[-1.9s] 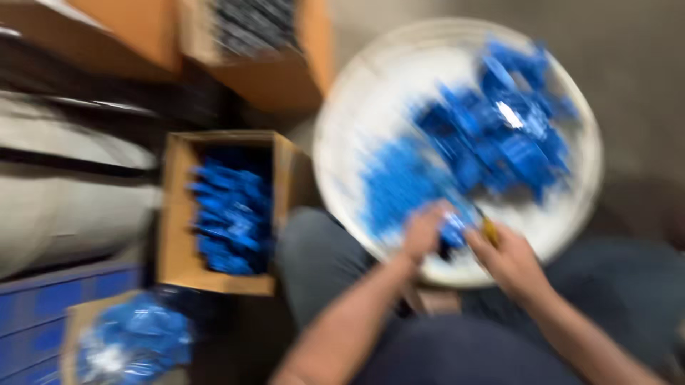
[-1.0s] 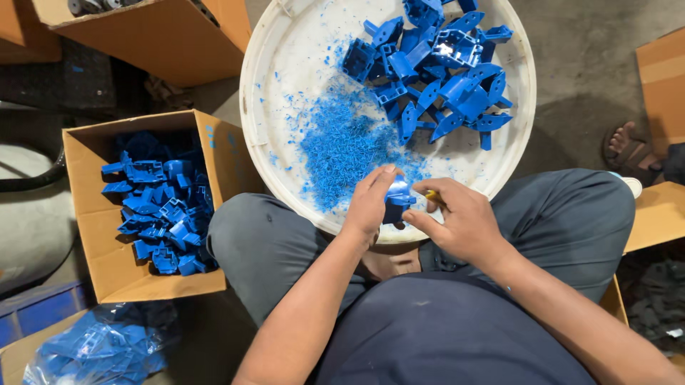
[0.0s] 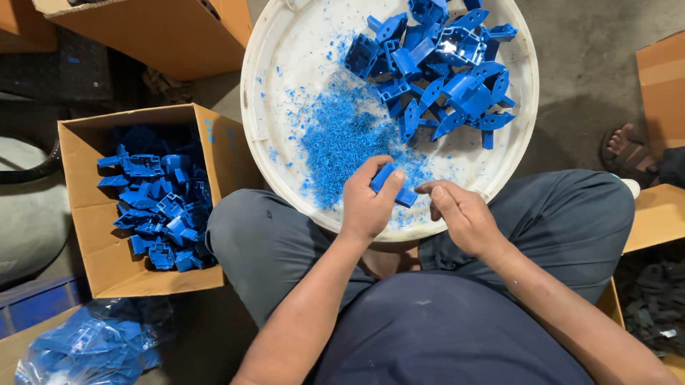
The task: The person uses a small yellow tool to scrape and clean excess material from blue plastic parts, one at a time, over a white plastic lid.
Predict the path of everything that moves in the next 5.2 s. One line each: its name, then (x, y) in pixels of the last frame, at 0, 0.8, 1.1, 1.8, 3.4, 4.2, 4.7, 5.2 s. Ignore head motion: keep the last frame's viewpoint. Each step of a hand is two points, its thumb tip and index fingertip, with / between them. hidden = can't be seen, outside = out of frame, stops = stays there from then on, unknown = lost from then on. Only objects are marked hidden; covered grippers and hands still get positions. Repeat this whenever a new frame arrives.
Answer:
yellow scraping tool: hidden hidden hidden (450, 198) (405, 171) (407, 162) stops
left hand: (399, 173)/(392, 165) (402, 180)/(393, 166) (401, 174)/(390, 159) (202, 180)/(137, 175) unknown
right hand: (432, 192)/(419, 192) (427, 193)/(422, 198) (421, 219)/(420, 220) (454, 203)/(445, 188) (400, 174)/(394, 155) stops

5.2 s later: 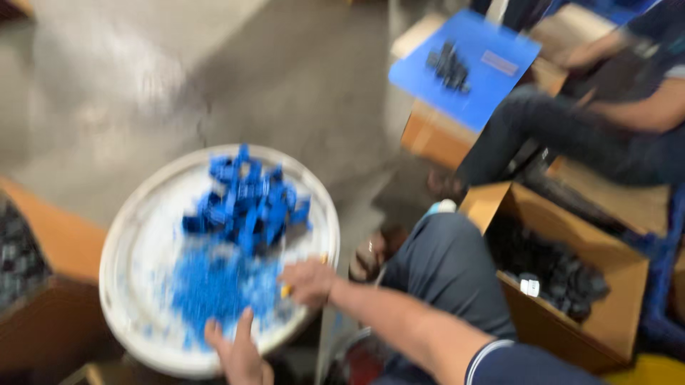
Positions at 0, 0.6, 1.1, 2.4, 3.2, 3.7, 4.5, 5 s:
yellow scraping tool: (287, 290) (291, 285) (294, 280) (294, 280) (296, 279) (326, 284) (320, 255) (296, 222)
blue plastic part: (273, 214) (273, 214) (273, 214) (273, 214) (273, 214) (273, 214) (273, 214) (263, 233)
left hand: (247, 311)/(212, 317) (255, 310)/(223, 314) (265, 295)/(236, 302) (269, 292)/(240, 296) (276, 292)/(246, 297) (311, 328)/(285, 315) (313, 335)/(291, 318) (258, 256)/(256, 256)
right hand: (289, 296)/(278, 286) (289, 285)/(278, 278) (295, 279)/(284, 275) (290, 281)/(283, 274) (291, 280)/(277, 276) (323, 288)/(320, 277) (320, 264)/(311, 248) (290, 233)/(292, 223)

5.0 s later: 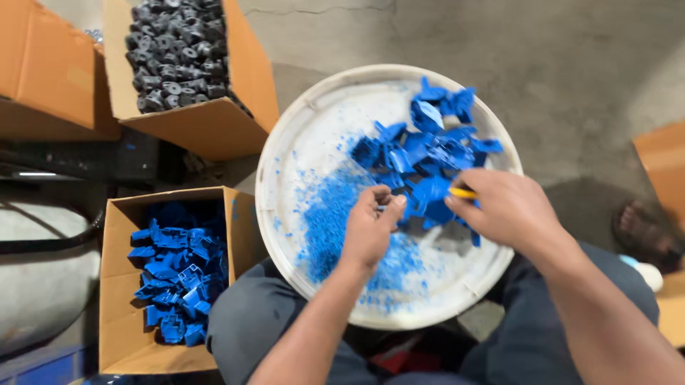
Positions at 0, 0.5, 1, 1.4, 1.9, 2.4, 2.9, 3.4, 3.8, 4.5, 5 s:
yellow scraping tool: (462, 194) (405, 214) (417, 194) (420, 202) (406, 208) (409, 209) (410, 211) (410, 210) (411, 211) (410, 218) (409, 222)
blue plastic part: (431, 197) (367, 209) (396, 199) (391, 213) (392, 220) stops
left hand: (398, 199)/(392, 193) (361, 187)/(368, 185) (393, 202)/(392, 186) (372, 178)/(384, 176) (388, 192)/(384, 177) (390, 193)/(388, 179) stops
right hand: (449, 202)/(456, 190) (395, 224)/(388, 203) (420, 202)/(410, 189) (407, 215)/(401, 198) (383, 251)/(405, 211) (385, 247)/(408, 213) (385, 245)/(410, 213) (385, 245)/(411, 213) (387, 247)/(413, 213) (385, 246)/(418, 225) (386, 245)/(414, 233)

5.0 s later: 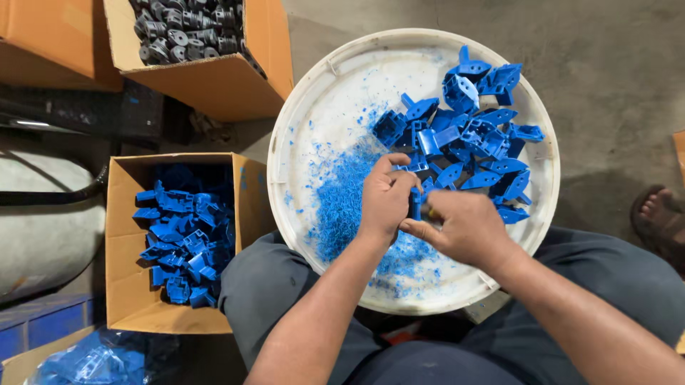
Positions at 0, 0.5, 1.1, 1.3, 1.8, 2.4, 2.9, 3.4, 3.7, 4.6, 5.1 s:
yellow scraping tool: (429, 209) hidden hidden hidden hidden (450, 190) (441, 184) (444, 189) hidden hidden hidden
left hand: (412, 176)/(411, 161) (414, 177)/(413, 161) (413, 176)/(412, 161) (413, 175)/(412, 161) (412, 174)/(410, 160) (404, 165)/(411, 168) (404, 163)/(415, 176) (407, 163)/(419, 177) (411, 164)/(420, 179) (414, 161)/(416, 184) (417, 162)/(415, 186)
right hand: (403, 231)/(433, 220) (403, 231)/(436, 203) (402, 229)/(439, 219) (402, 230)/(445, 215) (403, 229)/(438, 221) (426, 195)/(435, 196) (412, 217)/(439, 186) (410, 227)/(443, 190) (410, 229)/(443, 190) (406, 226)/(444, 200) (411, 221)/(447, 213)

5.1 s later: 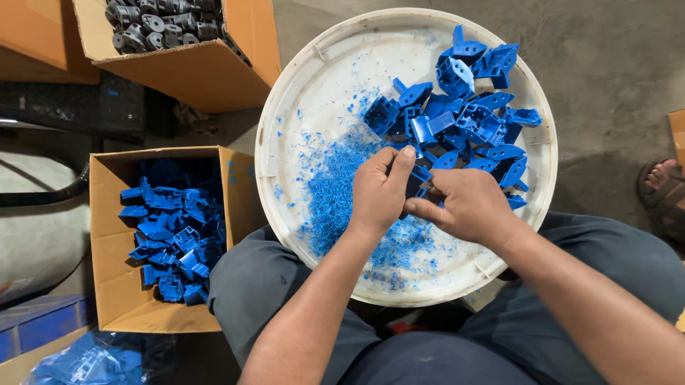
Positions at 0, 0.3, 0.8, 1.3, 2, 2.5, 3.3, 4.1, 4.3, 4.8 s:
yellow scraping tool: hidden (434, 190) (428, 180) (430, 181) hidden hidden (433, 192) (438, 176) (433, 176) hidden
left hand: (409, 149)/(408, 174) (394, 145)/(400, 162) (402, 170)/(400, 168) (403, 171)/(400, 171) (404, 169)/(400, 169) (385, 141)/(395, 158) (403, 142)/(400, 166) (411, 144)/(408, 162) (416, 149)/(410, 169) (420, 149)/(414, 167)
right hand: (405, 210)/(441, 201) (406, 199)/(435, 204) (399, 195)/(428, 190) (403, 193)/(430, 188) (401, 194)/(433, 199) (432, 185)/(423, 183) (418, 195)/(423, 181) (411, 204)/(431, 173) (404, 215)/(433, 181) (404, 228)/(438, 187)

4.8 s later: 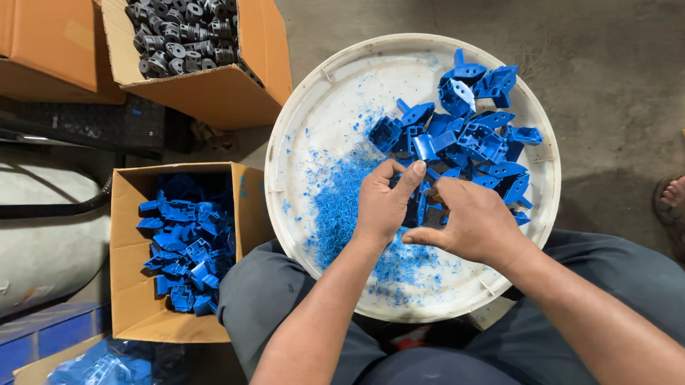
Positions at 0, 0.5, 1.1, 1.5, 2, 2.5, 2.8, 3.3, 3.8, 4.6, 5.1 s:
left hand: (421, 167)/(416, 184) (420, 166)/(414, 185) (419, 164)/(414, 184) (416, 164)/(412, 185) (418, 164)/(413, 184) (415, 163)/(412, 185) (412, 163)/(410, 183) (412, 163)/(410, 184) (403, 159)/(408, 173) (405, 160)/(404, 176) (408, 163)/(405, 178)
right hand: (406, 243)/(439, 204) (402, 236)/(440, 214) (403, 236)/(444, 218) (403, 236)/(440, 214) (401, 236)/(440, 223) (401, 237)/(441, 219) (399, 235)/(441, 217) (399, 235)/(442, 222) (404, 225)/(438, 206) (404, 222)/(436, 198) (403, 228)/(434, 204)

